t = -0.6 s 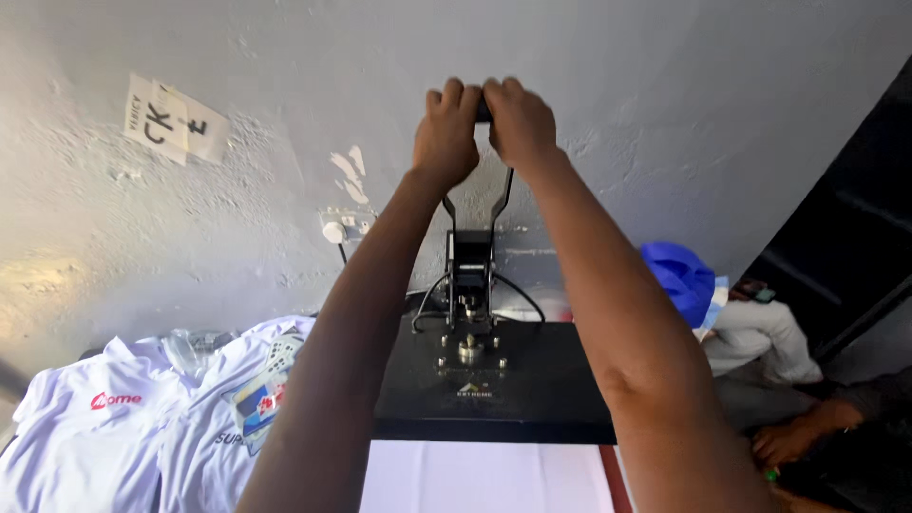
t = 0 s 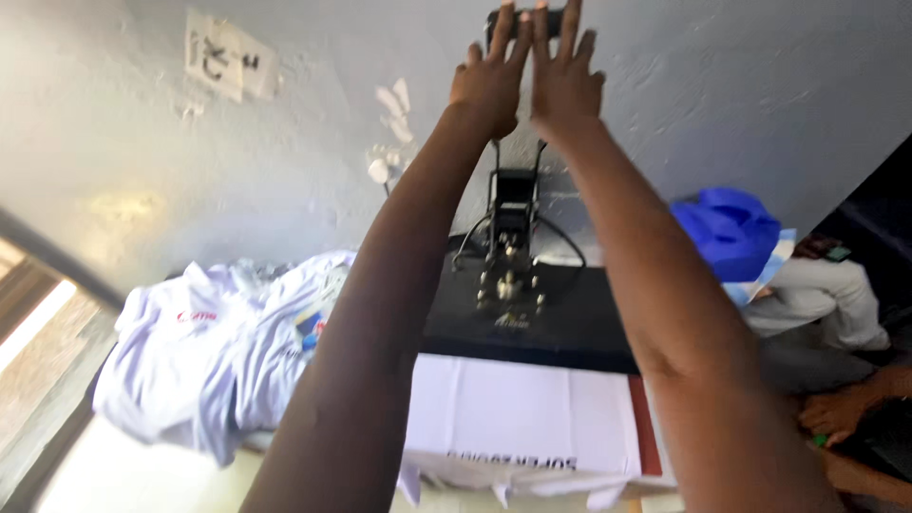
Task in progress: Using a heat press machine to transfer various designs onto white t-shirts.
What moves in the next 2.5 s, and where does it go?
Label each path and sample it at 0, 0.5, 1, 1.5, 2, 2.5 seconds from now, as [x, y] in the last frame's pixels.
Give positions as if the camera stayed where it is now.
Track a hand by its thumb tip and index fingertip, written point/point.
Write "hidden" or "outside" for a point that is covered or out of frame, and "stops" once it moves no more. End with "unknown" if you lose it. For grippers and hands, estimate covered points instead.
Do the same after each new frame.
black heat press lid with lever handle: [510, 289] [543, 294] stops
transfer sheet with blue phone design: hidden hidden [298, 335] [320, 342] [314, 341] [292, 361]
left hand: [507, 112]/[525, 19] [311, 342]/[305, 334] [291, 396]/[294, 395] [317, 366]/[318, 372] [321, 355]/[317, 363] [305, 357]/[302, 367]
right hand: [539, 102]/[537, 8] [329, 318]/[334, 323] [312, 404]/[306, 408] [338, 369]/[338, 375] [322, 377]/[323, 382] [305, 416]/[303, 421]

